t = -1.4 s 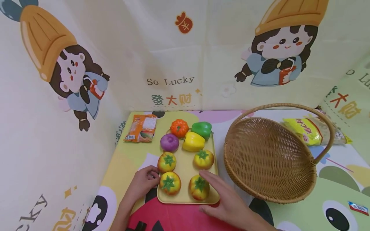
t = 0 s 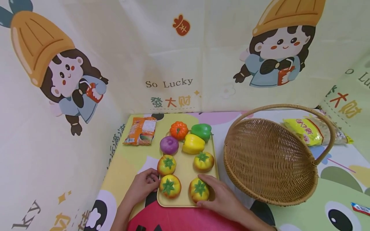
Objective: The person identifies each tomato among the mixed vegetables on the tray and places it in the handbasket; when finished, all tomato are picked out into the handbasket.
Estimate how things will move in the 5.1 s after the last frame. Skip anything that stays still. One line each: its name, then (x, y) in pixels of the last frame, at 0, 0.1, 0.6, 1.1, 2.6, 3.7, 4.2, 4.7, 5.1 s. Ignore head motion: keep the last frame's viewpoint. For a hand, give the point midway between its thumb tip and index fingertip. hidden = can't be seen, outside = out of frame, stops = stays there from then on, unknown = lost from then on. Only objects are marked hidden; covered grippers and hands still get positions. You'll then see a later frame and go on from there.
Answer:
yellow-red tomato: (199, 190) (199, 190) (202, 194) (229, 174) (247, 149) (249, 153) stops
right hand: (197, 192) (197, 192) (200, 194) (228, 177) (247, 152) (249, 155) (250, 154) (248, 148) (247, 145)

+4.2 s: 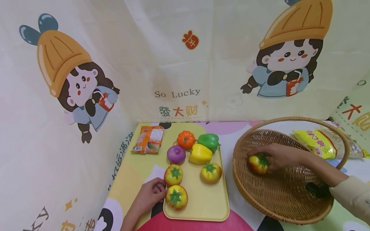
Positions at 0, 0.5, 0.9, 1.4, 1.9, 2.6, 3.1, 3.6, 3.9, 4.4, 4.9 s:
yellow-red tomato: (177, 197) (177, 197) (177, 197) (177, 197) (177, 197) (177, 197) (177, 197) (179, 191) (183, 187) (202, 182) (216, 183)
right hand: (259, 165) (257, 158) (255, 155) (207, 190) (181, 199) (175, 200) (175, 200) (178, 193) (182, 189) (202, 185) (218, 185)

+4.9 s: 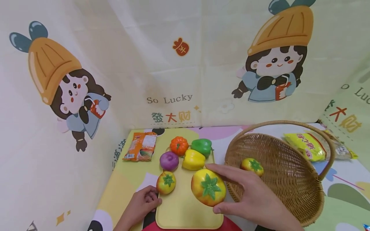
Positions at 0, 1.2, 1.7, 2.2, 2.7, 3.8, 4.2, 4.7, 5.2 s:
yellow-red tomato: (208, 187) (248, 172) (249, 173) (243, 174) (243, 174) (245, 175) (247, 179) (247, 180) (248, 182)
right hand: (209, 189) (252, 172) (249, 174) (247, 176) (246, 176) (246, 177) (247, 179) stops

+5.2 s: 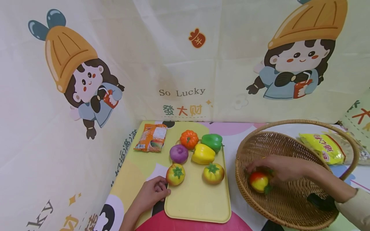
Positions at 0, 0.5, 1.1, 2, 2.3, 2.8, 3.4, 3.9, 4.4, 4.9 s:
yellow-red tomato: (260, 182) (261, 184) (264, 186) (267, 189) stops
yellow-red tomato: (213, 173) (213, 173) (213, 173) (213, 173) (213, 173) (213, 173) (213, 173) (212, 174) (212, 175) (205, 180)
right hand: (261, 180) (261, 182) (263, 186) (263, 179) (259, 176) (209, 187) (211, 173) (213, 169) (211, 172) (203, 178)

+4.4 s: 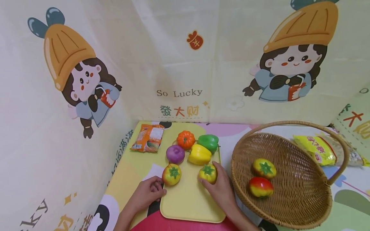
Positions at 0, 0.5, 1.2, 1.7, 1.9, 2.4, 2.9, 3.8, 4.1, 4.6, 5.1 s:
yellow-red tomato: (208, 175) (201, 179) (204, 182) (208, 184) (215, 182) (235, 181) (253, 176) (251, 165) (249, 166) stops
right hand: (207, 172) (199, 177) (199, 181) (204, 182) (211, 181) (231, 180) (251, 175) (249, 167) (248, 167) stops

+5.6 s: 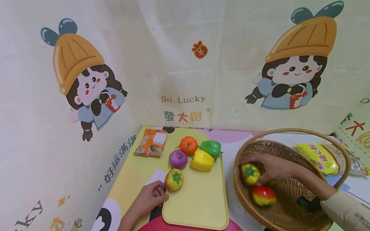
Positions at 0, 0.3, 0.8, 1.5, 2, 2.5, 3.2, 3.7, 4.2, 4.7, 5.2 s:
yellow-red tomato: (174, 180) (174, 180) (174, 180) (174, 180) (174, 180) (174, 180) (174, 180) (177, 177) (189, 177) (231, 179) (252, 176)
right hand: (250, 176) (250, 174) (257, 166) (191, 191) (178, 183) (175, 180) (174, 180) (176, 178) (189, 178) (233, 180) (253, 176)

